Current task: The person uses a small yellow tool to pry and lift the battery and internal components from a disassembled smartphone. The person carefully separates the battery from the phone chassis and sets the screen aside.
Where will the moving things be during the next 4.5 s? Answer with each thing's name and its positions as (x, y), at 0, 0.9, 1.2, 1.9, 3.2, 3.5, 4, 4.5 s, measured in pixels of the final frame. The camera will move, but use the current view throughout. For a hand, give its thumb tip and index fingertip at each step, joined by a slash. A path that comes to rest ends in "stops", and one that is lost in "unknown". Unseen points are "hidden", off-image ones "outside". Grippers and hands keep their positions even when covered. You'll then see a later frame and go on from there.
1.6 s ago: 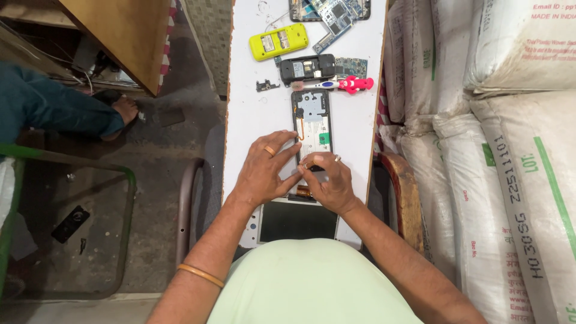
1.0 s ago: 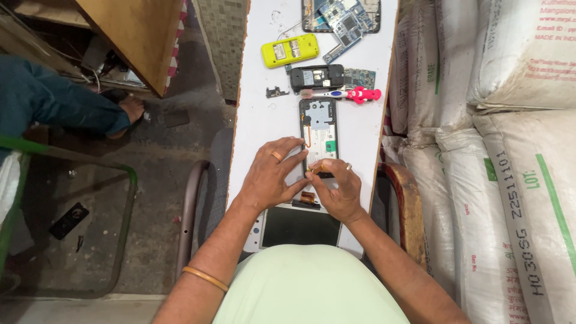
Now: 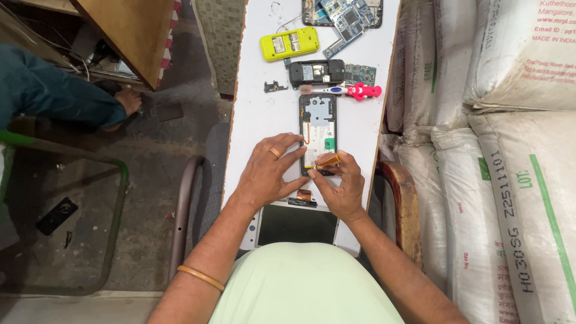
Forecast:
small golden-yellow screwdriver: (326, 162) (347, 161) (350, 159) (337, 164) (342, 159) (341, 160) stops
right hand: (313, 172)/(339, 149) (337, 170)/(367, 147) (337, 169)/(369, 146) (328, 172)/(353, 155) (329, 167)/(356, 147) (329, 166)/(356, 146) (330, 167)/(354, 145) (328, 166)/(349, 147)

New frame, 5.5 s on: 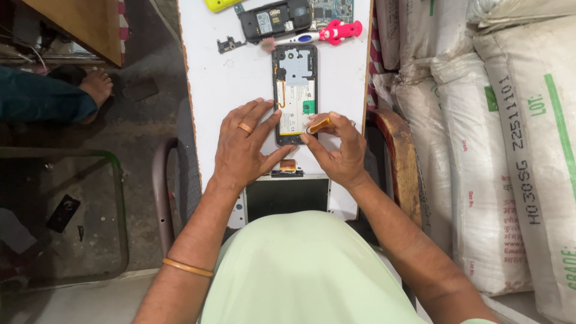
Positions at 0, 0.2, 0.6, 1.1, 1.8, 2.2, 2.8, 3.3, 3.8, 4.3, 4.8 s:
opened black smartphone with white battery: (295, 95) (295, 95) (295, 95) (295, 95) (295, 95) (295, 95) (295, 95) (295, 95) (295, 95) (299, 91) (308, 120)
small golden-yellow screwdriver: (317, 126) (319, 119) (319, 124) (319, 122) (315, 127) (319, 128) (306, 132) (304, 134) (304, 135) (315, 136) (310, 133)
left hand: (290, 150)/(278, 116) (290, 150)/(279, 116) (292, 147)/(279, 114) (292, 148)/(279, 114) (291, 148)/(278, 113) (290, 148)/(278, 113) (299, 150)/(291, 115) (306, 143)/(303, 130) (307, 146)/(306, 124) (307, 142)/(310, 131) (299, 142)/(303, 132)
right hand: (305, 137)/(330, 112) (307, 132)/(333, 104) (303, 137)/(330, 112) (306, 137)/(334, 107) (303, 136)/(327, 113) (321, 137)/(330, 119) (302, 135)/(308, 122) (304, 143)/(312, 132) (307, 146)/(310, 136) (320, 145)/(325, 136) (324, 135)/(327, 125)

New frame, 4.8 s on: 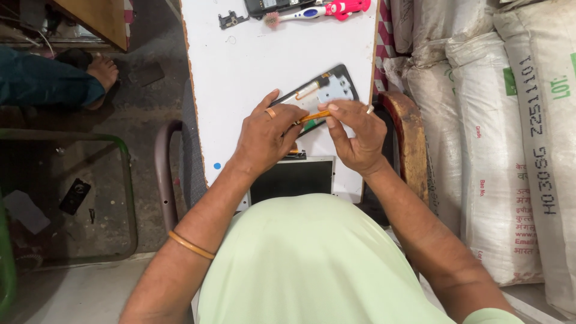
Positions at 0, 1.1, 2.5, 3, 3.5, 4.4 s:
small golden-yellow screwdriver: (312, 116) (352, 107) (296, 91) (295, 93) (280, 107) (277, 111)
left hand: (301, 126)/(305, 115) (281, 154)/(271, 89) (278, 139)/(267, 113) (279, 139)/(267, 112) (279, 139)/(268, 112) (283, 122)/(283, 113)
right hand: (326, 118)/(329, 107) (360, 101)/(377, 81) (302, 91)/(313, 68) (301, 93)/(312, 70) (279, 114)/(285, 99) (293, 108)/(274, 106)

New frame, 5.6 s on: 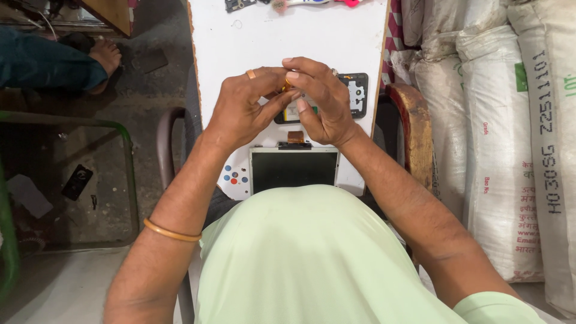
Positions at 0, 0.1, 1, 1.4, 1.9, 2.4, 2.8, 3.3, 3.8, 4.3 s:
opened black smartphone with white battery: (320, 98) (320, 98) (320, 98) (320, 98) (320, 98) (320, 98) (320, 98) (327, 106) (316, 97) (359, 101)
small golden-yellow screwdriver: (288, 87) (288, 87) (284, 99) (283, 97) (285, 90) (290, 80) (301, 65) (341, 51) (386, 106) (366, 142)
left hand: (296, 95)/(293, 81) (292, 97)/(294, 82) (289, 103)/(284, 93) (287, 103)/(279, 95) (291, 102)/(274, 91) (281, 137)/(273, 77) (284, 137)/(272, 82) (310, 147)/(287, 88) (286, 118)/(264, 82) (333, 177)/(298, 110)
right hand: (302, 99)/(291, 78) (304, 95)/(292, 75) (297, 104)/(284, 95) (295, 103)/(286, 95) (295, 101)/(286, 89) (290, 94)/(297, 65) (299, 69)/(318, 38) (338, 57)/(370, 22) (386, 114)/(377, 114) (373, 101)/(348, 100)

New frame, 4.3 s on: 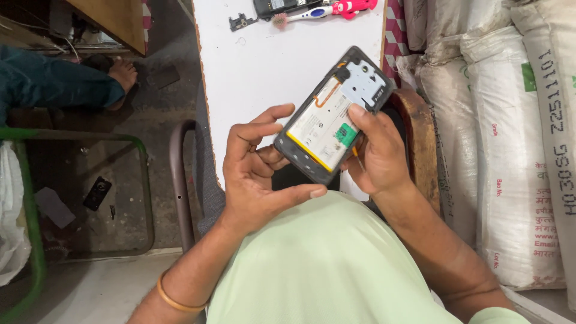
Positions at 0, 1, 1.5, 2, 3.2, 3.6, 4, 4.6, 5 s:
opened black smartphone with white battery: (335, 115) (290, 104) (293, 100) (294, 98) (296, 85) (300, 65) (300, 84) stops
small golden-yellow screwdriver: (356, 151) (355, 116) (337, 125) (335, 125) (314, 117) (295, 83) (290, 76) (286, 78) (284, 79)
left hand: (319, 189)/(279, 126) (275, 133)/(290, 121) (281, 139)/(293, 123) (281, 138)/(293, 125) (280, 117)/(289, 100) (279, 84)/(276, 68) (266, 93)/(258, 70) (278, 134)/(252, 86) (278, 135)/(255, 86)
right hand: (360, 110)/(336, 109) (343, 129)/(425, 62) (329, 141)/(372, 79) (326, 140)/(367, 81) (307, 130)/(327, 87) (287, 98)/(302, 56) (283, 91)/(302, 45) (278, 95)/(294, 50) (276, 97)/(291, 54)

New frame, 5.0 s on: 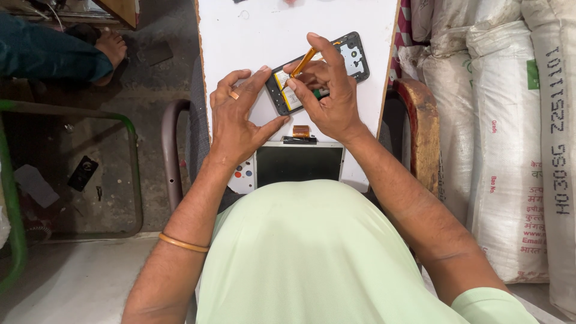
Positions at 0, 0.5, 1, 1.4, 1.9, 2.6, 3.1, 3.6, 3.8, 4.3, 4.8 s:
small golden-yellow screwdriver: (301, 66) (301, 66) (298, 64) (287, 80) (291, 79) (292, 71) (293, 69) (293, 72) (295, 71) (298, 68) (299, 66)
left hand: (289, 124)/(269, 72) (289, 123)/(270, 74) (287, 122)/(268, 76) (285, 123)/(271, 80) stops
right hand: (291, 84)/(312, 40) (291, 84)/(312, 41) (288, 80)/(305, 36) (283, 95)/(288, 63) (281, 92)/(294, 59) (279, 87)/(291, 48) (280, 88)/(294, 49) (285, 89)/(294, 49) (280, 89)/(297, 49) (292, 84)/(306, 39) (293, 82)/(309, 37)

